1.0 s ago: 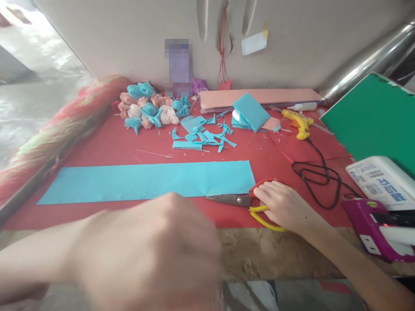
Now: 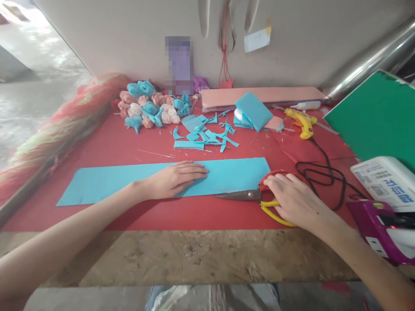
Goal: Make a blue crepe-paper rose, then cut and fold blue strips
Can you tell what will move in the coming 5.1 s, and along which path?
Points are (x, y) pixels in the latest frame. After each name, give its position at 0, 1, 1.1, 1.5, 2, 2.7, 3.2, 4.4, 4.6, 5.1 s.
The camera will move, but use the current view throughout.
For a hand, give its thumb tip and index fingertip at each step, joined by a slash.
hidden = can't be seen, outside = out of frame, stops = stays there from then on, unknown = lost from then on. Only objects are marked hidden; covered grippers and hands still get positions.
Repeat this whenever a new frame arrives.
scissors with red and yellow handles: (261, 196) (261, 195) (257, 195) (250, 192) (256, 194) (246, 194) (245, 194) (239, 193) (239, 193) (242, 196)
right hand: (276, 195)/(264, 189) (271, 195)/(265, 190) (269, 194)/(261, 189) (263, 190)/(252, 184) (272, 191)/(263, 194) (260, 195)/(251, 187) (262, 192)/(247, 187) (256, 192)/(243, 186) (256, 191)/(242, 186) (258, 192)/(246, 189)

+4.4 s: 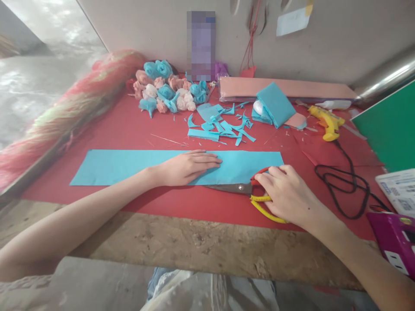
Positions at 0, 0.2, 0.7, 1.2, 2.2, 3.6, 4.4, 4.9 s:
long blue crepe-paper strip: (183, 168) (182, 168) (183, 168) (184, 167) (183, 168) (211, 165) (209, 166) (206, 165)
scissors with red and yellow handles: (251, 189) (250, 189) (254, 192) (252, 192) (244, 189) (274, 192) (263, 189) (260, 186)
left hand: (205, 172)/(222, 169) (205, 172)/(222, 169) (205, 172)/(222, 168) (206, 172)/(223, 168) (205, 172)/(222, 169) (204, 172)/(214, 173) stops
right hand: (270, 190)/(256, 183) (269, 189)/(255, 183) (271, 191)/(260, 186) (268, 193)/(258, 184) (263, 187)/(249, 182) (286, 196)/(279, 188) (274, 191)/(269, 182) (269, 188)/(264, 179)

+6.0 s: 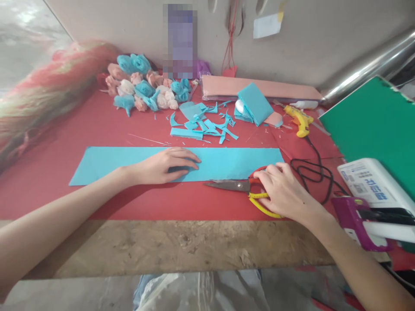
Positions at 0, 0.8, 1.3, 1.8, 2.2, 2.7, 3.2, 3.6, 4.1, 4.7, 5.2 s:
long blue crepe-paper strip: (188, 165) (192, 164) (193, 166) (194, 166) (195, 167) (200, 166) stops
scissors with red and yellow handles: (249, 186) (242, 185) (245, 186) (235, 185) (238, 186) (249, 186) (240, 185) (239, 184) (244, 185) (233, 184) (236, 186)
right hand: (261, 189)/(255, 179) (253, 184)/(246, 178) (256, 188)/(250, 179) (245, 183)/(239, 178) (248, 184)/(244, 182) (259, 188)/(253, 181) (251, 186)/(244, 178) (249, 185)/(242, 178) (254, 186)/(248, 179) (244, 186)/(236, 177) (247, 187)/(241, 181)

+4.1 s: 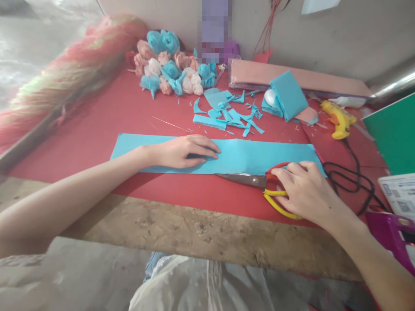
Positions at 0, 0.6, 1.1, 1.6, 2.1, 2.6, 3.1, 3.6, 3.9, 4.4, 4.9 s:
scissors with red and yellow handles: (265, 182) (252, 180) (255, 182) (247, 180) (245, 181) (256, 185) (266, 187) (256, 185) (247, 182) (246, 181) (247, 184)
right hand: (277, 185)/(270, 177) (264, 184)/(257, 173) (268, 185)/(262, 178) (258, 184)/(253, 175) (255, 181)/(252, 177) (269, 183)/(262, 181) (284, 187)/(268, 181) (275, 185)/(260, 178) (265, 178)/(250, 173) (260, 175)/(254, 176) (262, 184)/(252, 177)

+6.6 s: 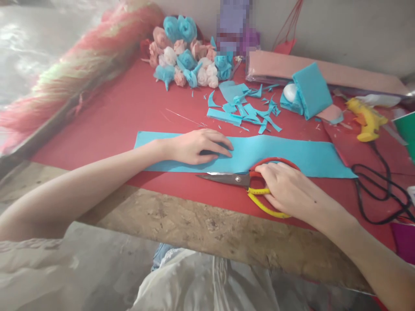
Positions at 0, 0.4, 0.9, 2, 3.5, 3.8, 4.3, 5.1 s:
scissors with red and yellow handles: (249, 180) (244, 179) (245, 181) (255, 186) (282, 193) (258, 186) (241, 182) (236, 185)
right hand: (267, 184)/(255, 176) (262, 176)/(252, 175) (262, 182)/(252, 178) (273, 184)/(263, 186) (307, 199)/(293, 190) (275, 189)/(263, 183) (259, 179)/(249, 178) (251, 187)/(246, 185)

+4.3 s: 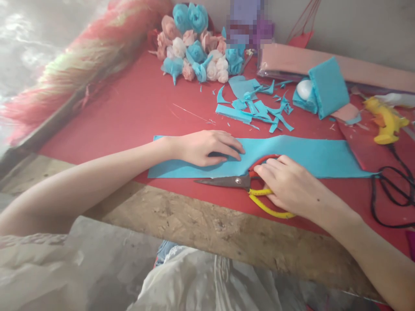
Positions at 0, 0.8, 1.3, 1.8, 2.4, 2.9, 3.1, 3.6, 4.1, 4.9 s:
scissors with red and yellow handles: (250, 182) (244, 185) (240, 188) (237, 190) (235, 189) (237, 189) (229, 186) (222, 187) (225, 193) (385, 178)
right hand: (269, 180)/(258, 178) (260, 188)/(254, 185) (258, 181)/(254, 189) (254, 191)/(251, 191) (252, 183)/(249, 190) (254, 193)/(251, 193) (245, 190)/(243, 190) (242, 183)/(235, 185) (244, 193)/(242, 195) (349, 183)/(338, 188)

